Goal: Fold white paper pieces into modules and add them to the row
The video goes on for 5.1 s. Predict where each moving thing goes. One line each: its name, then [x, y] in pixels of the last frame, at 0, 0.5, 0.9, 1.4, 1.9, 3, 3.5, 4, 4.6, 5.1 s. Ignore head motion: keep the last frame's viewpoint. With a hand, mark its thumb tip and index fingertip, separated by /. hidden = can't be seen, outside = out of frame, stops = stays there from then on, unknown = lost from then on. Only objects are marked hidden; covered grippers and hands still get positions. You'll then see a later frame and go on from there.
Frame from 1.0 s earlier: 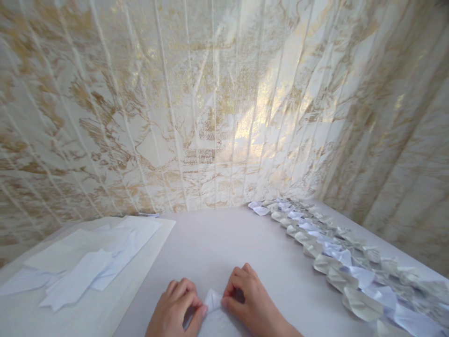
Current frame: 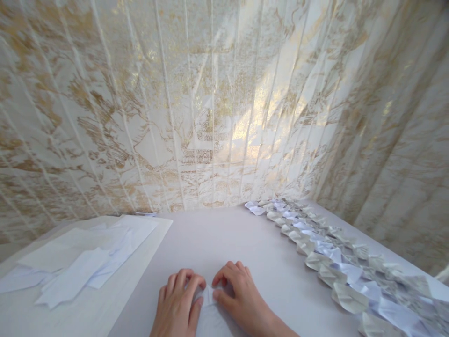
white folded paper piece: [208, 296] [209, 294] [206, 292] [211, 295] [204, 290] [211, 309] [215, 298] [211, 283] [211, 291] [211, 297]
left hand: [195, 296]/[204, 290] [195, 296]/[206, 288] [205, 300]/[208, 289] [208, 292]/[211, 285] [207, 290]/[201, 280] [220, 312]/[219, 329] [217, 311]/[219, 300] [206, 296]/[209, 285] [207, 294]/[204, 298] [208, 295]/[202, 312]
right hand: [222, 295]/[212, 289] [227, 297]/[213, 284] [217, 292]/[209, 294] [216, 292]/[205, 285] [216, 291]/[205, 295] [210, 299]/[221, 311] [215, 285]/[222, 296] [219, 281]/[211, 276] [214, 290]/[216, 297] [214, 292]/[222, 302]

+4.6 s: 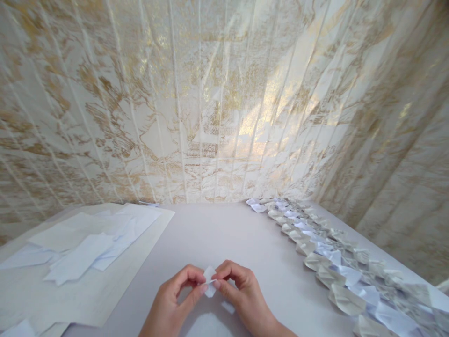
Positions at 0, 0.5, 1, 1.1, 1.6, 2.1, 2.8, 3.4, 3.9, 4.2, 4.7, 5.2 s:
white folded paper piece: [210, 282] [209, 288] [208, 290] [208, 290] [208, 286] [201, 271] [206, 285] [207, 290] [208, 293] [208, 289] [208, 287] [205, 285]
left hand: [205, 285]/[202, 288] [207, 286]/[200, 301] [207, 281]/[196, 290] [207, 281]/[196, 291] [205, 281]/[202, 290] [201, 272]/[200, 291] [208, 278]/[200, 301] [210, 286]/[199, 308] [211, 282]/[205, 308] [211, 286]/[207, 310] [213, 285]/[208, 308] [206, 292]/[203, 296]
right hand: [212, 281]/[214, 288] [213, 283]/[220, 294] [210, 281]/[218, 282] [210, 281]/[219, 282] [211, 279]/[222, 292] [207, 306]/[197, 291] [205, 296]/[204, 297] [205, 297]/[214, 297] [210, 286]/[217, 284] [210, 284]/[216, 284] [210, 282]/[212, 282] [209, 280]/[213, 287]

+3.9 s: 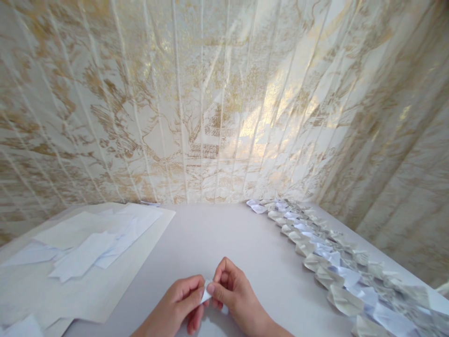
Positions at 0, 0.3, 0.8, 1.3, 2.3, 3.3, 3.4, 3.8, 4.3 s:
white folded paper piece: [208, 291] [208, 287] [208, 286] [205, 284] [211, 296] [200, 278] [201, 277] [204, 274] [202, 284]
left hand: [211, 281]/[205, 306] [211, 284]/[207, 308] [213, 284]/[208, 307] [206, 291]/[203, 295] [205, 292]/[201, 296] [196, 264]/[194, 277] [192, 261]/[194, 274] [203, 279]/[200, 258] [206, 282]/[204, 291]
right hand: [210, 284]/[216, 283] [210, 283]/[216, 283] [210, 280]/[212, 281] [209, 279]/[213, 286] [212, 283]/[216, 297] [214, 269]/[216, 279] [213, 271]/[214, 281] [219, 273]/[218, 279] [207, 296]/[209, 287]

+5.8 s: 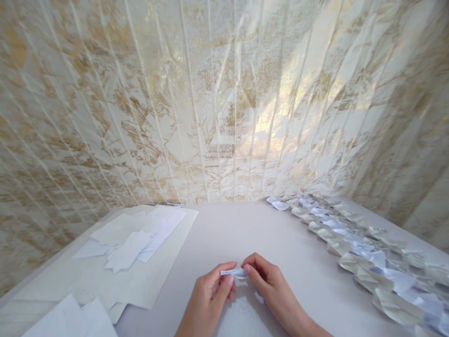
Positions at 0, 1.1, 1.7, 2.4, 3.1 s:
white folded paper piece: [235, 273] [235, 276] [234, 279] [282, 211] [282, 211]
left hand: [235, 274]/[240, 268] [220, 285]/[227, 276] [217, 285]/[226, 275] [234, 293]/[233, 275] [231, 296]/[234, 280]
right hand: [245, 264]/[245, 277] [251, 277]/[241, 267] [251, 279]/[240, 267] [288, 210]/[287, 215] [289, 206]/[285, 204]

